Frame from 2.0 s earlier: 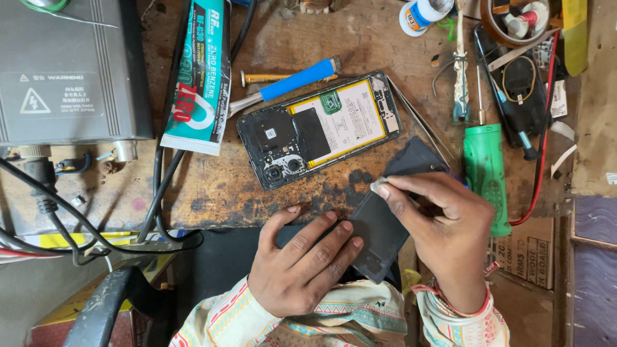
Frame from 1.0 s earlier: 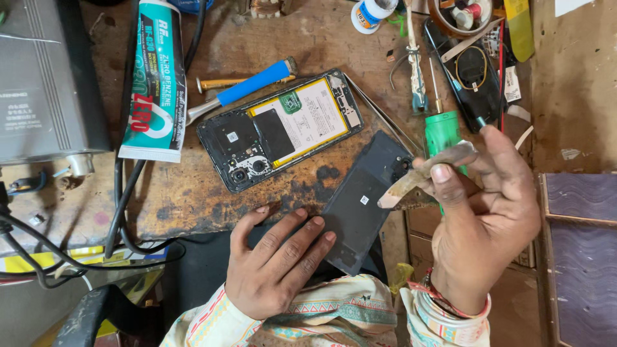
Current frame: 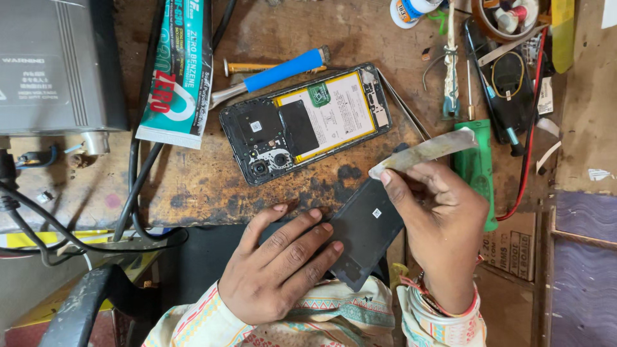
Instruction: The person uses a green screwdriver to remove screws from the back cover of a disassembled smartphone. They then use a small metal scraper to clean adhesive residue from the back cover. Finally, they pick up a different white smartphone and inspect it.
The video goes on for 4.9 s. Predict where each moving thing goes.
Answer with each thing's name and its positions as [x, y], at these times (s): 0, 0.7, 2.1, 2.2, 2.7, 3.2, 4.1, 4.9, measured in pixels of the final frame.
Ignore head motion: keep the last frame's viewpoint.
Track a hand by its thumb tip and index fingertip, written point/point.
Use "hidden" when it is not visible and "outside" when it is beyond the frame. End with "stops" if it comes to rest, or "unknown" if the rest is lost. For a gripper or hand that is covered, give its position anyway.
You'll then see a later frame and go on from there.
dark phone back cover: [378, 217] [367, 216] [361, 223] [358, 224] [363, 218] [359, 221] [351, 219] [372, 195]
thin metal scraper: [424, 152] [415, 159] [382, 178] [389, 171] [387, 191] [393, 178] [379, 172] [366, 190]
left hand: [319, 270]/[336, 241] [313, 271]/[334, 240] [313, 273]/[331, 243] [312, 274]/[331, 242] [313, 273]/[331, 241] [313, 270]/[330, 240] [310, 271]/[327, 237] [298, 269]/[315, 236]
right hand: [391, 176]/[394, 162] [376, 180]/[380, 168] [352, 202]/[361, 195] [359, 194]/[364, 187] [353, 208]/[361, 195] [361, 198]/[364, 187] [352, 193]/[359, 187] [337, 208]/[344, 198]

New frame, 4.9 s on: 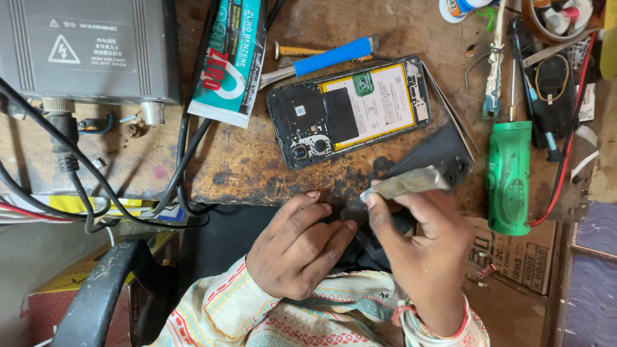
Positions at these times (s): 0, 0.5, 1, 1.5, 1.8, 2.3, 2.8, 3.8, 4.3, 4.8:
dark phone back cover: [413, 188] [406, 193] [408, 191] [411, 191] [413, 188] [409, 219] [388, 232] [397, 229] [385, 243] [351, 219]
thin metal scraper: [407, 183] [402, 182] [418, 167] [419, 163] [405, 177] [459, 136] [434, 172] [563, 178] [476, 167] [438, 174]
left hand: [330, 254]/[352, 223] [331, 255]/[350, 223] [331, 258]/[353, 223] [331, 256]/[355, 222] [334, 252]/[352, 224] [351, 257]/[360, 249] [346, 249]/[370, 231] [347, 256]/[371, 232] [356, 275]/[374, 258] [336, 232]/[354, 218]
right hand: [375, 198]/[383, 189] [370, 198]/[378, 189] [383, 187]/[392, 181] [384, 183]/[393, 178] [376, 192]/[383, 181] [415, 154]/[420, 147] [402, 188]/[407, 176] [484, 177]/[492, 166] [420, 178]/[431, 167] [401, 181]/[404, 167]

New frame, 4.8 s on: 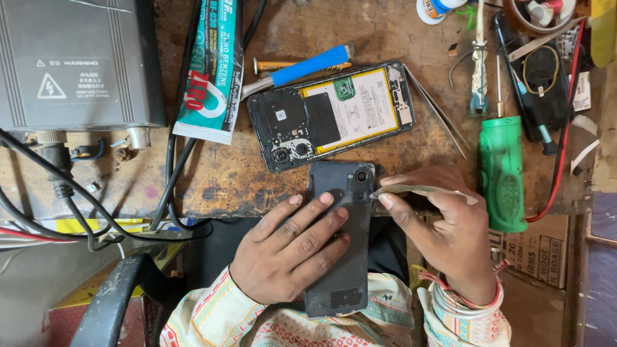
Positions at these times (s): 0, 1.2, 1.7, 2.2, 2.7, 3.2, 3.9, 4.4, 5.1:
dark phone back cover: [339, 239] [315, 221] [316, 219] [319, 219] [319, 214] [318, 218] [314, 205] [310, 212] [309, 210]
thin metal scraper: [424, 191] [395, 130] [395, 162] [387, 180] [386, 174] [380, 184] [381, 168] [372, 163] [368, 172]
left hand: [325, 253]/[342, 238] [301, 241]/[312, 225] [301, 236]/[313, 223] [296, 238]/[316, 219] [296, 236]/[316, 217] [297, 236]/[316, 217] [292, 240]/[313, 202] [304, 246]/[309, 210] [301, 242]/[310, 207]
right hand: [388, 199]/[390, 184] [370, 155]/[378, 150] [368, 177]/[372, 164] [365, 191]/[367, 177] [361, 185]/[362, 174] [360, 191]/[361, 179] [360, 177]/[363, 165] [352, 172]/[352, 160] [347, 184]/[349, 171]

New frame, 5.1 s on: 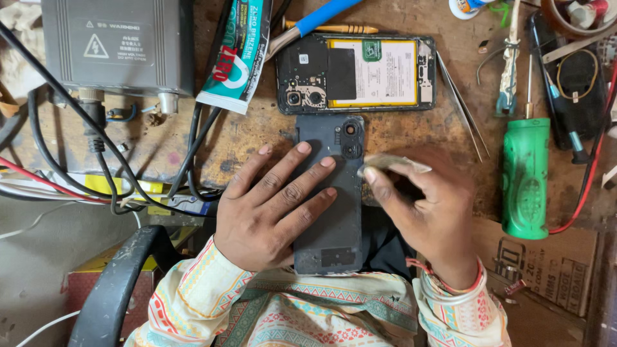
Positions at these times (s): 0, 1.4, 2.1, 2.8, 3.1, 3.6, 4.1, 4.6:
dark phone back cover: [329, 195] [333, 183] [331, 175] [339, 161] [341, 156] [341, 157] [341, 152] [339, 166]
thin metal scraper: [393, 162] [394, 189] [390, 182] [400, 161] [396, 166] [388, 194] [395, 178] [408, 160]
left hand: [317, 225]/[330, 191] [342, 256]/[333, 171] [346, 246]/[333, 162] [347, 242]/[336, 161] [344, 235]/[334, 158] [348, 234]/[332, 154] [347, 232]/[332, 152] [334, 250]/[329, 171]
right hand: [371, 172]/[374, 159] [369, 192]/[372, 181] [367, 190]/[370, 178] [379, 174]/[383, 167] [375, 177]/[380, 168] [366, 198]/[368, 187] [377, 185]/[381, 172] [386, 170]/[390, 157]

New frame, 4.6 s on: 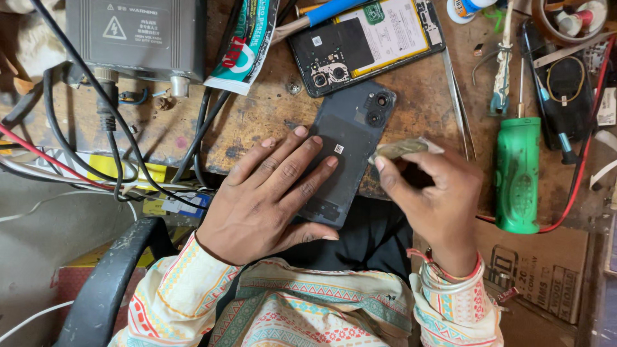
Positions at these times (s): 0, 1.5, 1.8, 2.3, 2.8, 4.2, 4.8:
dark phone back cover: [339, 154] [338, 155] [338, 152] [339, 152] [341, 142] stops
thin metal scraper: [405, 149] [425, 104] [426, 92] [436, 81] [404, 141] [388, 208] [391, 210]
left hand: [333, 237]/[330, 158] [334, 238]/[330, 158] [336, 236]/[330, 157] [337, 235]/[331, 156] [347, 220]/[333, 147] [350, 216]/[334, 144] [352, 215]/[334, 143]
right hand: [384, 160]/[388, 147] [398, 127]/[405, 123] [400, 117]/[405, 115] [402, 109]/[407, 109] [383, 157]/[389, 146] [365, 206]/[368, 191] [366, 203]/[370, 188]

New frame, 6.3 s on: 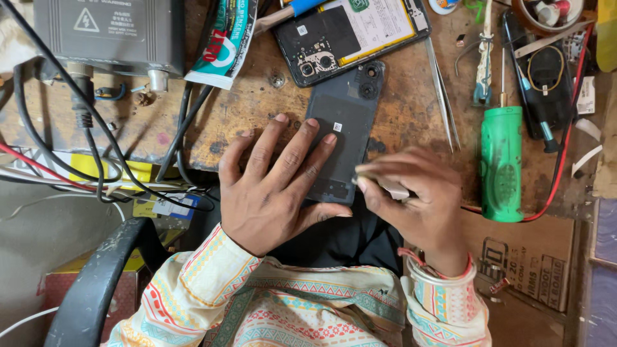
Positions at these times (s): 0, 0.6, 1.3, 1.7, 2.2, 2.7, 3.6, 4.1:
dark phone back cover: [339, 133] [337, 134] [333, 135] [336, 134] [336, 137] [340, 139] [337, 156] [336, 158]
thin metal scraper: [382, 185] [384, 131] [375, 150] [347, 187] [425, 128] [433, 111] [405, 121] [421, 101]
left hand: [349, 209]/[327, 137] [346, 211]/[327, 139] [345, 209]/[323, 138] [342, 205]/[307, 130] [342, 214]/[304, 152] [332, 215]/[316, 178] [308, 225]/[326, 180] [317, 232]/[323, 187]
right hand: [363, 180]/[365, 168] [368, 160]/[375, 151] [363, 169]/[369, 156] [337, 195]/[341, 183] [387, 144]/[397, 137] [395, 133]/[405, 134] [378, 155]/[383, 137] [385, 135]/[394, 129]

